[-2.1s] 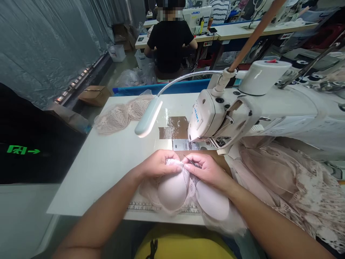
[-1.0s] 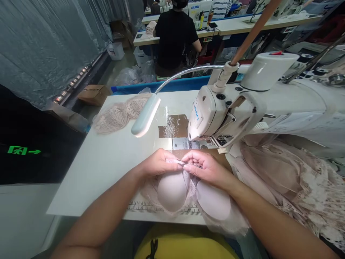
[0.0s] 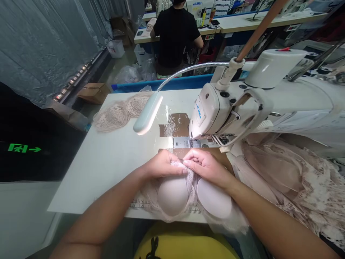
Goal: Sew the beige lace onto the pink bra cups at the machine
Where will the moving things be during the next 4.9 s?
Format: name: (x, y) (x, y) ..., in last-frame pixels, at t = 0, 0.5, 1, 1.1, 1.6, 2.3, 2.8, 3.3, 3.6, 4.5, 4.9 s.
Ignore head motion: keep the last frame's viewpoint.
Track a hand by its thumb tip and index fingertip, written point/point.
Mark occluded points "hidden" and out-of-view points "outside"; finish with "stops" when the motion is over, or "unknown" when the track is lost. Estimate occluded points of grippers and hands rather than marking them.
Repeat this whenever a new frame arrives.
pink two-cup bra with beige lace: (194, 191) (195, 189) (192, 188) (192, 188) (193, 190) (193, 192) (194, 191) (191, 188) (182, 192) (137, 126) (126, 110)
black thread snips: (186, 160) (195, 162) (193, 163) (193, 161) (193, 163) (184, 162) (196, 158) (218, 167) (224, 169) (280, 184) (307, 192)
left hand: (188, 172)/(174, 174) (171, 166)/(176, 156) (180, 164)/(179, 164) (181, 164)/(182, 164) (184, 166)/(182, 168) (186, 169)/(173, 171) (184, 166)/(180, 169) (170, 162)/(172, 153) (160, 177)/(156, 176) unknown
right hand: (184, 162)/(186, 163) (186, 164)/(186, 164) (184, 165)/(185, 165) (185, 164)/(184, 161) (186, 167)/(183, 163) (184, 166)/(184, 165) (188, 160)/(188, 160) (216, 171)/(217, 171) (212, 169)/(210, 170) (187, 167)/(174, 165) (295, 188)/(288, 174)

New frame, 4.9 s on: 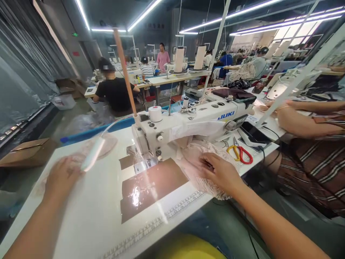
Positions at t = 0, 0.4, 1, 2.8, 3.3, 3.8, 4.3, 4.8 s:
black thread snips: (208, 165) (219, 156) (193, 167) hidden hidden hidden (160, 202) hidden
left hand: (82, 167)/(79, 159) (131, 190)/(133, 181) (199, 177)/(195, 174) unknown
right hand: (203, 165)/(199, 159) (214, 157)/(214, 153) (198, 166)/(189, 158) (184, 156)/(180, 152) (173, 165)/(167, 162) (144, 189)/(133, 185) (151, 211)/(142, 211) (136, 215)/(129, 213)

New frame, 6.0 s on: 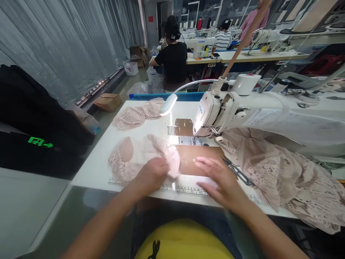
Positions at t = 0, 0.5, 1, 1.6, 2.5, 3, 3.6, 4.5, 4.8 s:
single pink cup with beige lace: (161, 157) (241, 216) (220, 218) (199, 220) (195, 187) (195, 182) (192, 168) (187, 181) (186, 181)
left hand: (169, 177)/(173, 177) (179, 186)/(181, 180) (145, 178)/(145, 160) (182, 228)/(186, 234) (191, 177)/(186, 187) (189, 165)/(177, 178) (199, 186)/(196, 164) (183, 184)/(184, 176) (185, 175)/(184, 173)
right hand: (202, 181)/(196, 164) (250, 224)/(221, 203) unknown

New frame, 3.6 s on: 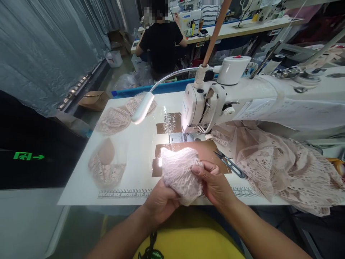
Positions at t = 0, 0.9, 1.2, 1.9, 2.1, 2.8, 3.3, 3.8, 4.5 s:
single pink cup with beige lace: (181, 173) (178, 191) (176, 191) (186, 195) (187, 197) (154, 147) (172, 152) (169, 147) (168, 142)
left hand: (189, 193)/(187, 166) (171, 195)/(173, 184) (172, 185)/(172, 182) (184, 199)/(180, 186) (187, 187)/(185, 188) (179, 147)/(173, 152) (187, 153)/(188, 158) (183, 144)/(187, 141) (181, 142)/(184, 136)
right hand: (191, 167)/(191, 170) (176, 179)/(182, 187) (175, 180)/(181, 187) (185, 182)/(192, 189) (187, 182)/(196, 187) (204, 150)/(201, 154) (193, 153)/(190, 157) (197, 149)/(186, 144) (196, 149)/(185, 144)

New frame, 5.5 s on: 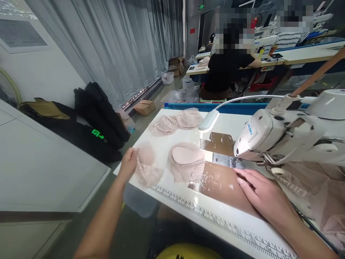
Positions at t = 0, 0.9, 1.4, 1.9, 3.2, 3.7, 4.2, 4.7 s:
single pink cup with beige lace: (187, 163) (159, 153) (156, 154) stops
single pink cup with beige lace: (148, 165) (193, 191) (242, 218) (227, 245) (232, 233) (224, 231) (230, 231) (235, 228)
left hand: (138, 151)/(138, 154) (177, 176)/(175, 160) (197, 194)/(203, 193) (213, 238)/(222, 211) (210, 243)/(214, 210) (230, 232)/(228, 222) (233, 210)/(229, 215) (242, 208)/(236, 215)

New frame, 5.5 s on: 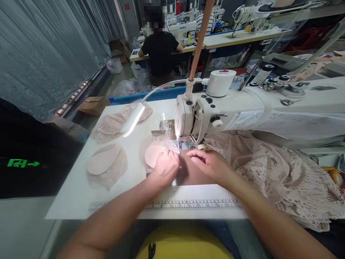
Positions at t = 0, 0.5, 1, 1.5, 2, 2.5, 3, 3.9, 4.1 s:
single pink cup with beige lace: (158, 156) (160, 155) (164, 153) (163, 151) (165, 149) (163, 154) (170, 176) (170, 176) (168, 173)
right hand: (193, 158)/(186, 160) (188, 161)/(183, 163) (190, 157)/(181, 152) (192, 158)/(181, 153) (192, 157)/(181, 153) (191, 157)/(182, 155) (190, 158)/(182, 156) (190, 157)/(182, 152) (189, 156)/(181, 152)

